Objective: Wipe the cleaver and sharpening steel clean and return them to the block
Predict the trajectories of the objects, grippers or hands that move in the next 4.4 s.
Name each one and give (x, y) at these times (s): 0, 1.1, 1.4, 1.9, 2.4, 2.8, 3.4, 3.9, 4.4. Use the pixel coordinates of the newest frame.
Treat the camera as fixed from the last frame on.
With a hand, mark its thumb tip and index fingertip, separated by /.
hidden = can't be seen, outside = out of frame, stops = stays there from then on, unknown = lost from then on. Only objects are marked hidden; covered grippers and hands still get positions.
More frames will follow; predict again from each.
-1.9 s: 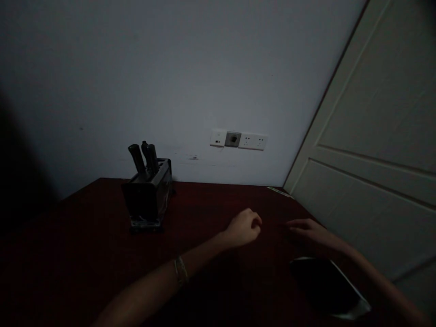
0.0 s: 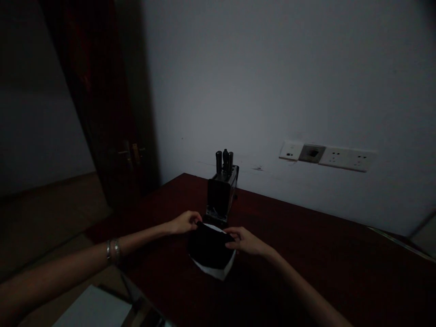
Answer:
black and white cloth: (212, 250) (203, 249) (204, 244) stops
left hand: (197, 228)/(202, 225) (205, 230)/(212, 222) (208, 214)/(206, 197) (211, 214)/(215, 198) (208, 222)/(207, 213) (252, 237)/(253, 232) (260, 224)/(260, 216) stops
right hand: (227, 247)/(221, 236) (236, 221)/(236, 213) (224, 220)/(232, 200) (222, 217)/(231, 198) (238, 221)/(242, 204) (291, 236)/(288, 227) (290, 236)/(286, 227) stops

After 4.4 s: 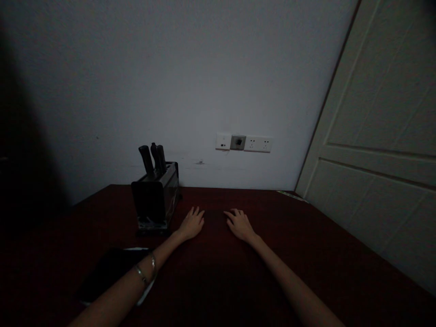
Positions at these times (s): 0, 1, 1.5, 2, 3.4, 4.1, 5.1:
left hand: (203, 219)/(204, 212) (203, 221)/(204, 212) (180, 214)/(194, 219) (100, 159)/(114, 160) (147, 163)/(149, 160) stops
right hand: (228, 220)/(224, 212) (227, 220)/(224, 212) (210, 230)/(206, 224) (207, 211)/(204, 206) (198, 221)/(197, 224) stops

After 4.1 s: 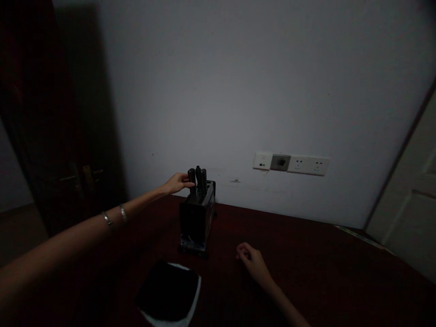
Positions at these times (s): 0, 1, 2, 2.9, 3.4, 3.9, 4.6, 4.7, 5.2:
steel cleaver with black handle: (192, 181) (192, 180) (191, 177) (189, 173) (188, 169) (186, 163) (176, 145) (174, 142) (183, 134)
left hand: (194, 186)/(196, 182) (194, 184)/(196, 180) (193, 176)/(195, 172) (192, 164)/(193, 163) (191, 155)/(192, 154) (188, 146)/(188, 145) (178, 121)/(178, 122) (175, 116)/(176, 117) (185, 99)/(187, 99)
right hand: (239, 249)/(237, 253) (240, 251)/(237, 253) (240, 252)/(237, 254) (239, 252)/(237, 254) (238, 252)/(237, 254) (239, 253)/(238, 254) (239, 252)/(237, 254) (238, 251)/(237, 254) (265, 205)/(257, 213)

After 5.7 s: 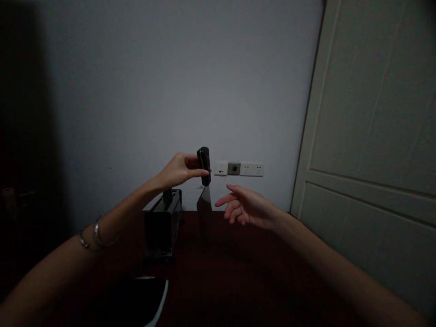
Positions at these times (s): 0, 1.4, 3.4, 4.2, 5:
black and white cloth: (136, 302) (136, 302) (160, 285) (233, 236) (231, 238)
steel cleaver with black handle: (204, 191) (231, 226) (234, 250) (243, 259) (244, 262)
left hand: (209, 175)/(210, 169) (237, 247)/(244, 242) (164, 288)/(166, 283) (236, 231)/(239, 236) (232, 241)/(247, 230)
right hand: (226, 186)/(216, 205) (233, 216)/(232, 229) (243, 244)/(239, 261) (241, 250)/(239, 266) (241, 247)/(241, 273)

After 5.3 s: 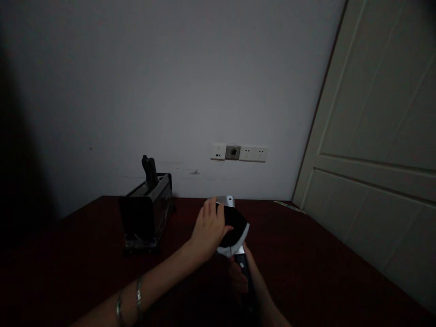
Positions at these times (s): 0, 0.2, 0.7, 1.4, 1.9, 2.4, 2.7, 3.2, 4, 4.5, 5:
black and white cloth: (228, 228) (226, 225) (217, 205) (229, 216) (231, 210) (232, 202) (233, 212) (230, 187) (231, 201) (227, 196) (231, 198)
steel cleaver with black handle: (238, 255) (237, 254) (227, 249) (244, 250) (241, 245) (234, 240) (236, 243) (232, 234) (241, 242) (234, 245) (234, 245)
left hand: (230, 224)/(223, 205) (228, 223)/(222, 210) (232, 213)/(228, 193) (246, 228)/(245, 201) (234, 212)/(241, 202) (229, 195)/(234, 190) (233, 209)/(240, 203) (231, 189)/(236, 186) (235, 221)/(250, 213) (235, 212)/(234, 187) (235, 216)/(239, 192)
right hand: (237, 240)/(236, 271) (237, 239)/(231, 267) (235, 240)/(224, 268) (244, 235)/(242, 272) (249, 235)/(243, 267) (241, 239)/(240, 270) (241, 237)/(239, 265) (244, 242)/(237, 262) (245, 236)/(237, 264) (243, 239)/(232, 264) (227, 243)/(219, 241)

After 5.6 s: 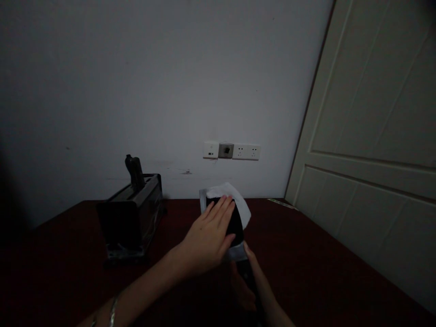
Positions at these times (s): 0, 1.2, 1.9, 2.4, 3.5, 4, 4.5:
black and white cloth: (228, 212) (220, 201) (230, 222) (225, 222) (225, 214) stops
steel cleaver with black handle: (236, 253) (226, 253) (238, 260) (240, 254) (233, 251) stops
left hand: (231, 234)/(237, 205) (224, 222)/(229, 193) (230, 247)/(240, 213) (221, 248)/(231, 214) (225, 238)/(231, 209) (235, 237)/(234, 206) (238, 239)/(236, 205)
right hand: (238, 241)/(226, 267) (236, 241)/(222, 262) (238, 246)/(233, 286) (240, 243)/(240, 285) (240, 241)/(237, 278) (240, 242)/(237, 276) (239, 245)/(234, 280)

